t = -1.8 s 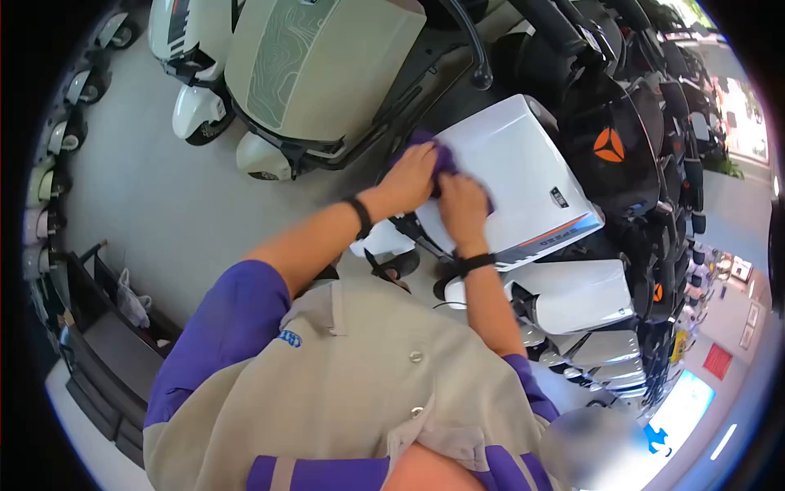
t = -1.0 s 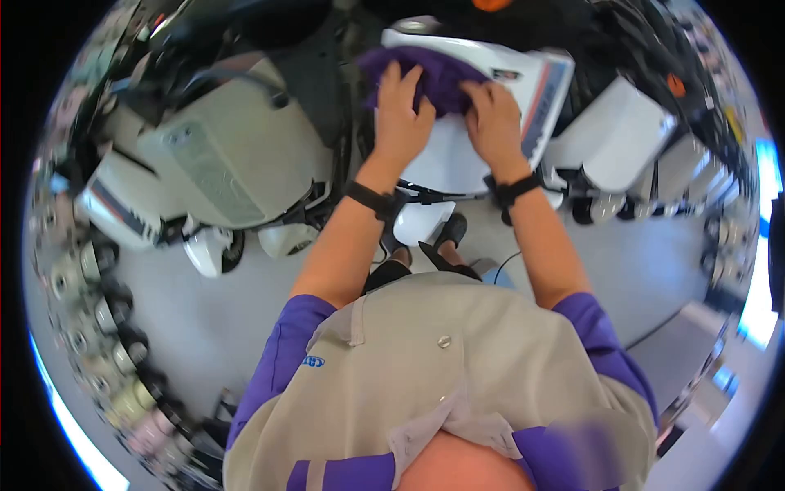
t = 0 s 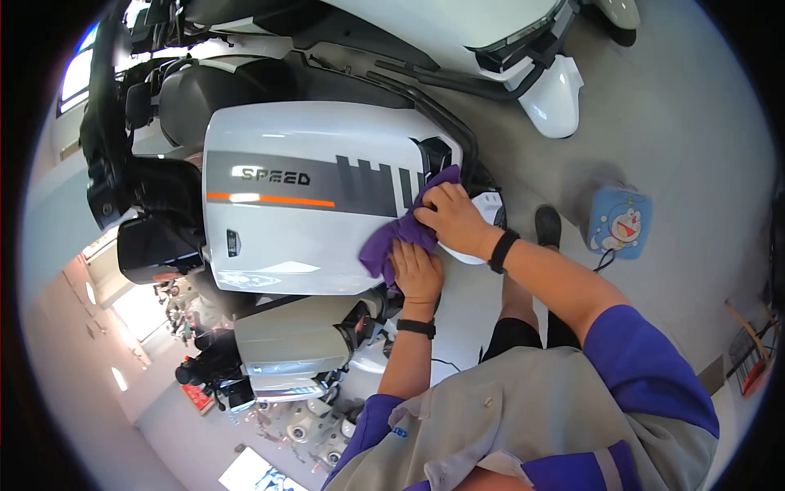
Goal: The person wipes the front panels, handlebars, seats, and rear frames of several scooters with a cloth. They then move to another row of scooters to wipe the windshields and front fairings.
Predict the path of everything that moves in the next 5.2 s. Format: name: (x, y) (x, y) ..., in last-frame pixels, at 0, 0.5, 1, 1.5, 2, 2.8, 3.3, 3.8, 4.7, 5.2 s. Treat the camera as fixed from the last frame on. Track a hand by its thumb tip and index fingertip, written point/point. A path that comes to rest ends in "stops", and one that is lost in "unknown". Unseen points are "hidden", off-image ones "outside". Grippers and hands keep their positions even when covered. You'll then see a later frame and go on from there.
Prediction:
purple cleaning cloth: (405, 230) (393, 168) (435, 167) (442, 221) (401, 273) (312, 338) (298, 294) (275, 288) (241, 388) (273, 376)
left hand: (423, 251)/(406, 234) (434, 195)/(418, 169) (432, 205)/(436, 184) (438, 259)/(435, 241) (399, 287)/(391, 278) (340, 342)/(328, 336) (320, 300)/(300, 295) (297, 289)/(292, 280) (255, 400)/(243, 397) (287, 378)/(274, 377)
right hand: (430, 221)/(415, 214) (430, 143)/(415, 125) (455, 161)/(438, 140) (447, 207)/(446, 192) (413, 278)/(404, 269) (313, 345)/(299, 348) (319, 300)/(300, 301) (287, 311)/(272, 309) (250, 378)/(239, 377) (272, 374)/(268, 374)

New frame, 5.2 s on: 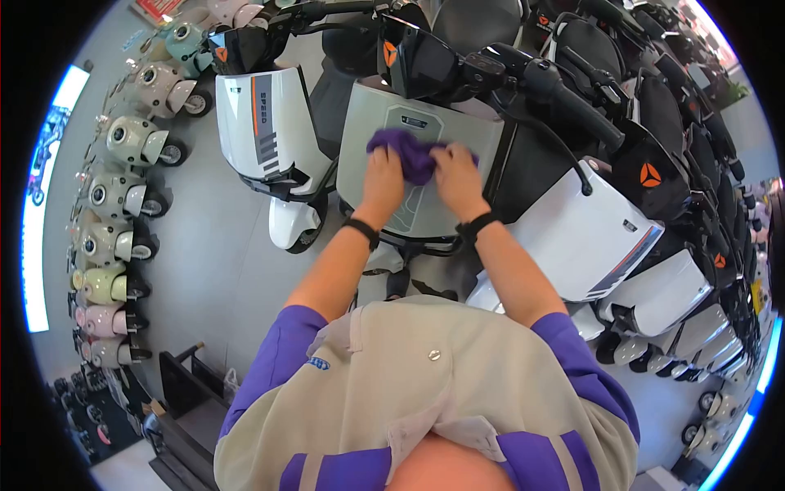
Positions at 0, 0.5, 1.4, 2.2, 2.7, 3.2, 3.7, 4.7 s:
purple cleaning cloth: (412, 155) (365, 184) (411, 157) (490, 132) (497, 122) (446, 189) (347, 143) (366, 52)
left hand: (394, 170)/(392, 147) (363, 199)/(360, 185) (393, 188)/(404, 163) (471, 180)/(485, 152) (466, 174)/(477, 144) (414, 218)/(426, 195) (336, 174)/(340, 148) (358, 95)/(365, 71)
right hand: (438, 165)/(435, 156) (385, 197)/(380, 190) (435, 177)/(430, 165) (501, 147)/(512, 136) (505, 137)/(514, 123) (459, 193)/(471, 180) (347, 158)/(349, 142) (364, 52)/(361, 36)

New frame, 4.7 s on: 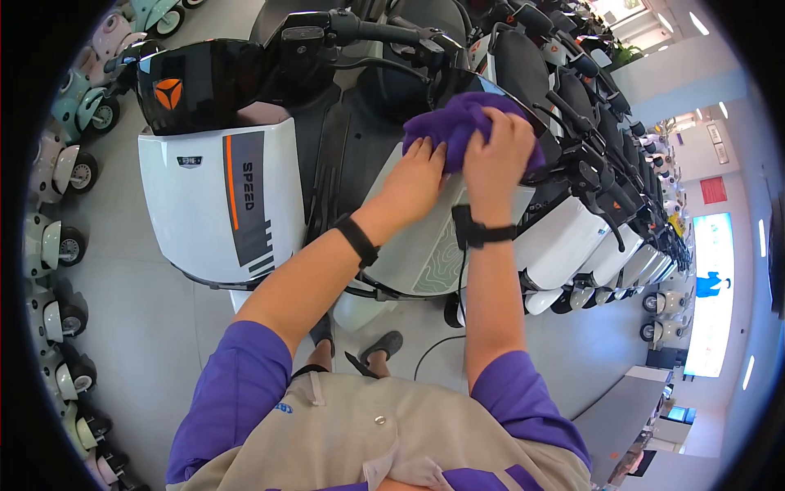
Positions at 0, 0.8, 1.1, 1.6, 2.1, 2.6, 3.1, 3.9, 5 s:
purple cleaning cloth: (464, 126) (433, 116) (429, 88) (422, 121) (459, 198) (417, 198) (475, 213) (490, 268) (462, 292)
left hand: (434, 175)/(440, 143) (411, 139)/(409, 114) (414, 148)/(413, 139) (415, 161)/(412, 158) (433, 217)/(436, 206) (388, 233)/(392, 219) (440, 221)/(433, 215) (470, 289)/(474, 282) (436, 315)/(443, 309)
right hand: (481, 134)/(486, 114) (454, 137)/(455, 109) (431, 106)/(431, 104) (420, 140)/(419, 138) (456, 212)/(465, 195) (410, 227)/(412, 213) (482, 232)/(498, 221) (493, 271)/(500, 262) (463, 295)/(473, 289)

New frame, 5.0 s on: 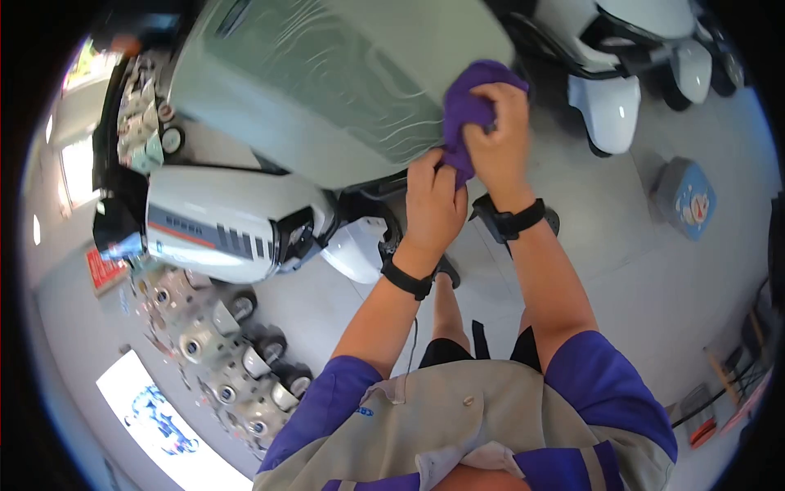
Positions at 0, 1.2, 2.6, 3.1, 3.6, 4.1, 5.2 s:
purple cleaning cloth: (469, 114) (389, 196) (506, 140) (408, 198) (313, 205) (254, 155) (211, 122)
left hand: (454, 182)/(452, 166) (381, 205)/(375, 199) (498, 179)/(497, 174) (384, 211)/(383, 203) (316, 237)/(318, 229) (254, 193)/(263, 183) (219, 128)/(191, 106)
right hand: (474, 119)/(479, 95) (396, 204)/(406, 197) (517, 157)/(517, 139) (422, 199)/(430, 180) (328, 207)/(324, 195) (284, 178)/(256, 158) (267, 119)/(258, 92)

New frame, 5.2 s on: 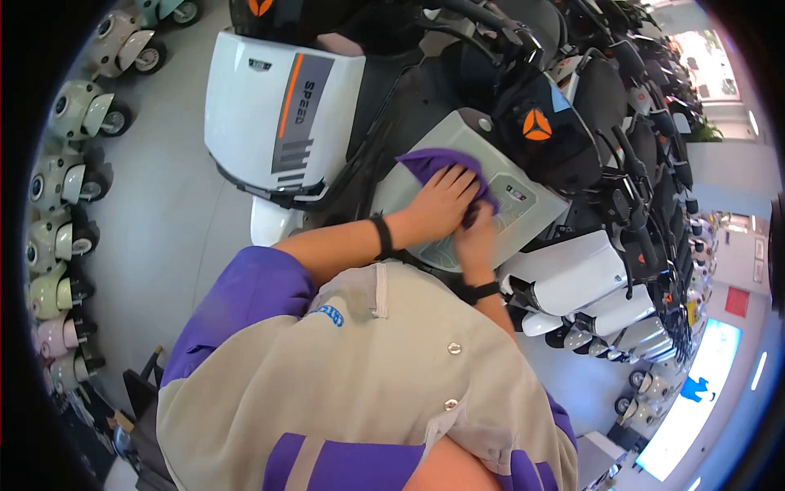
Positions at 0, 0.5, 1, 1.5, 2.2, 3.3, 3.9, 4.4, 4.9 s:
purple cleaning cloth: (448, 169) (455, 154) (467, 137) (488, 211) (360, 188) (310, 86) (332, 68) (304, 65) (265, 73)
left hand: (463, 208)/(476, 184) (449, 195)/(469, 169) (458, 172)/(474, 142) (469, 210)/(470, 194) (336, 162)/(342, 167) (287, 110)/(304, 94) (306, 120)/(324, 103) (280, 100)/(295, 84) (231, 86)/(239, 80)
right hand: (457, 218)/(470, 207) (450, 199)/(465, 187) (464, 176)/(477, 159) (484, 230)/(504, 212) (405, 203)/(403, 192) (334, 101)/(355, 88) (356, 72)/(365, 54) (343, 62)/(347, 46) (287, 87)/(290, 66)

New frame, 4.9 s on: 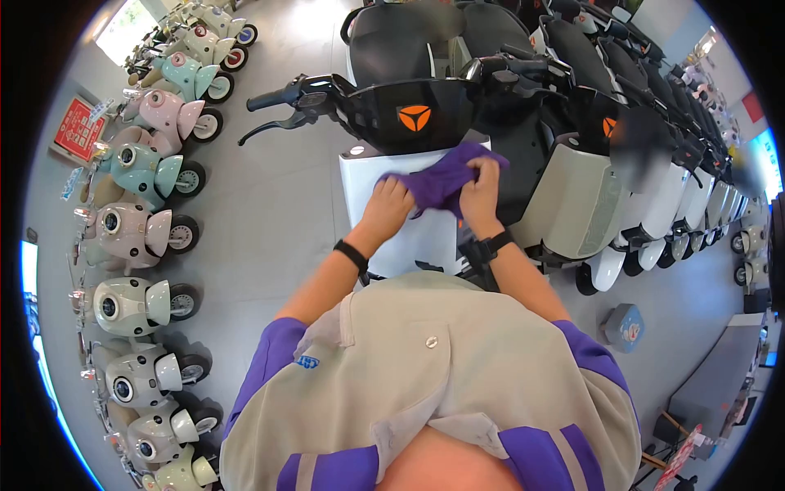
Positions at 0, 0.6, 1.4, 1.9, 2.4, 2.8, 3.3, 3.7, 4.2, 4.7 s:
purple cleaning cloth: (442, 179) (438, 177) (441, 114) (447, 128) (449, 132) (448, 135) (375, 111) (390, 204) (415, 195) (352, 204)
left hand: (405, 203)/(408, 195) (413, 196)/(417, 181) (419, 134)/(420, 116) (421, 147)/(426, 129) (431, 152)/(438, 125) (429, 157)/(438, 133) (385, 144)/(375, 126) (377, 226)/(374, 208) (401, 213)/(400, 201) (355, 220)/(351, 204)
right hand: (473, 182)/(470, 165) (460, 176)/(449, 156) (475, 113)/(475, 93) (478, 127)/(481, 101) (472, 135)/(483, 104) (468, 134)/(481, 107) (376, 117)/(356, 103) (402, 215)/(379, 194) (428, 204)/(414, 179) (356, 213)/(342, 202)

